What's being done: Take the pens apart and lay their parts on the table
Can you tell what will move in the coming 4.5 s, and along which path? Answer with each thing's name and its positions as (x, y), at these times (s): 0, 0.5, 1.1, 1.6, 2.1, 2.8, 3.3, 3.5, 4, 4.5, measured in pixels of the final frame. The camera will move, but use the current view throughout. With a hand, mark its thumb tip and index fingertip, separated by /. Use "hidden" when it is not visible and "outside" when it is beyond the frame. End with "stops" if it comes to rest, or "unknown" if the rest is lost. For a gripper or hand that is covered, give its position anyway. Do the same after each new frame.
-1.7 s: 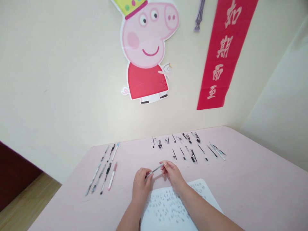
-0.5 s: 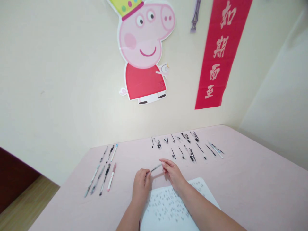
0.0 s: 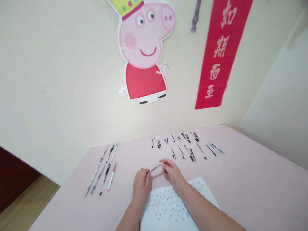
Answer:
clear pen grip section: (158, 166) (158, 166) (158, 168) (158, 167) (160, 165) (168, 159) (170, 159) (165, 161) hidden hidden
right hand: (161, 163)/(161, 163) (161, 162)/(162, 164) (162, 163)/(162, 160) (161, 162)/(163, 166) (163, 161)/(162, 162) (169, 157)/(167, 158) (169, 159)/(168, 157) (163, 163)/(162, 160) (167, 163)/(163, 160) (165, 157)/(163, 156)

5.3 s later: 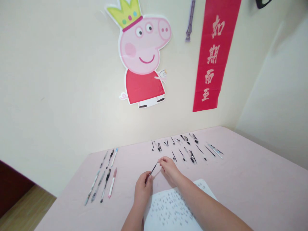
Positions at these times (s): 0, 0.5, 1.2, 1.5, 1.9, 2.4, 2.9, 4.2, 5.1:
clear pen barrel: (148, 176) (148, 176) (148, 176) (148, 176) (148, 176) (148, 176) (148, 175) (146, 172) (142, 175)
clear pen grip section: (162, 160) (164, 154) hidden hidden hidden hidden hidden hidden hidden
black ink refill: (154, 168) (154, 169) (153, 169) (153, 167) (154, 166) (163, 158) hidden (162, 159) (162, 159)
black pen cap: (146, 181) (146, 181) (146, 181) (145, 180) (146, 180) (146, 180) (146, 180) (141, 174) (164, 168)
left hand: (150, 177)/(151, 173) (150, 177)/(151, 173) (150, 177)/(151, 173) (150, 176)/(150, 173) (150, 177)/(151, 173) (151, 176)/(151, 173) (150, 176)/(151, 173) (148, 173)/(145, 169) (146, 172)/(144, 173)
right hand: (159, 160)/(160, 164) (163, 154)/(163, 157) (164, 160)/(162, 161) (161, 165)/(157, 165) (155, 165)/(157, 168) (162, 156)/(162, 157) (162, 160)/(159, 160) (155, 172)/(155, 172) (159, 168)/(159, 169)

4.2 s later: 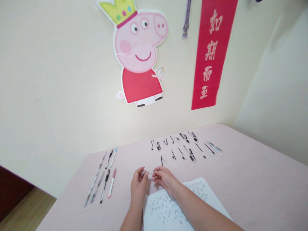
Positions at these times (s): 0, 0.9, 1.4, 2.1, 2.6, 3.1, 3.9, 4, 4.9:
clear pen barrel: (145, 172) (141, 175) (143, 176) (155, 162) (155, 163) (157, 163) (160, 163) stops
black pen cap: (141, 174) (163, 167) stops
left hand: (147, 172)/(144, 168) (145, 172)/(143, 173) (145, 176)/(145, 174) (155, 163)/(156, 159) (156, 167)/(159, 164) (157, 169)/(160, 162) (162, 172)/(160, 161) (161, 172)/(160, 161) (128, 166)/(129, 164)
right hand: (154, 172)/(155, 171) (158, 167)/(158, 168) (162, 167)/(158, 165) (163, 164)/(159, 162) (163, 164)/(159, 163) (163, 167)/(159, 167) (166, 164)/(162, 162) (166, 165)/(162, 163) (154, 181)/(154, 184)

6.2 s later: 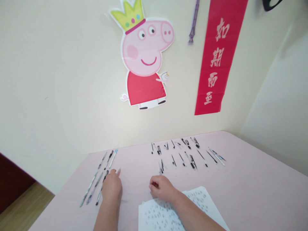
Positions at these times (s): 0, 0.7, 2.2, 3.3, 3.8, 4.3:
white and pink pen barrel: hidden (148, 174) (149, 182) (150, 180) stops
pink pen grip section: (118, 173) (154, 171) stops
left hand: (117, 174)/(116, 173) (152, 176)/(153, 175) (153, 180)/(151, 179) (152, 179)/(151, 183) (154, 180)/(152, 182) (152, 178)/(154, 182)
right hand: (152, 187)/(151, 190) (153, 172)/(152, 172) (159, 167)/(156, 166) (158, 167)/(158, 169) (158, 168)/(156, 167) (158, 168)/(155, 168)

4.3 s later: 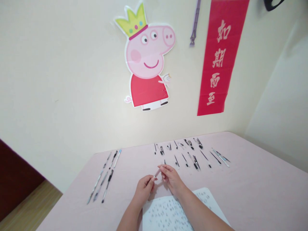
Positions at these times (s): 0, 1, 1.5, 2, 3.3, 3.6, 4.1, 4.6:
pink pen grip section: (158, 172) (158, 172) (158, 173) (158, 173) (158, 172) (157, 172) (161, 168) (164, 165)
right hand: (161, 167)/(158, 167) (160, 168)/(159, 168) (160, 168)/(159, 169) (160, 168)/(160, 169) (161, 167)/(159, 165) (161, 168)/(159, 168) (161, 167)/(160, 166) (165, 164)/(163, 162)

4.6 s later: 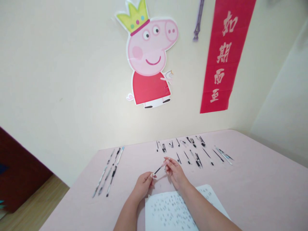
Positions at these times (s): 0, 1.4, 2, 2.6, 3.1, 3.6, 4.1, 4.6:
white and pink pen barrel: (152, 176) (147, 173) (150, 175) (151, 174) (153, 171) (148, 165) (144, 160) (144, 163)
pink pen grip section: (166, 162) (157, 174) (162, 171) hidden hidden hidden hidden hidden
black ink refill: (158, 169) (152, 167) (159, 165) (157, 168) (157, 167) (152, 165) (147, 164) (142, 162)
left hand: (154, 174)/(157, 179) (149, 172)/(151, 176) (153, 174)/(153, 177) (155, 170)/(155, 168) (159, 175)/(157, 166) unknown
right hand: (167, 161)/(165, 158) (155, 173)/(154, 172) (160, 168)/(158, 164) (155, 174)/(153, 173) (157, 174)/(156, 160) (157, 173)/(161, 157) (157, 173)/(159, 159) (156, 172)/(158, 159)

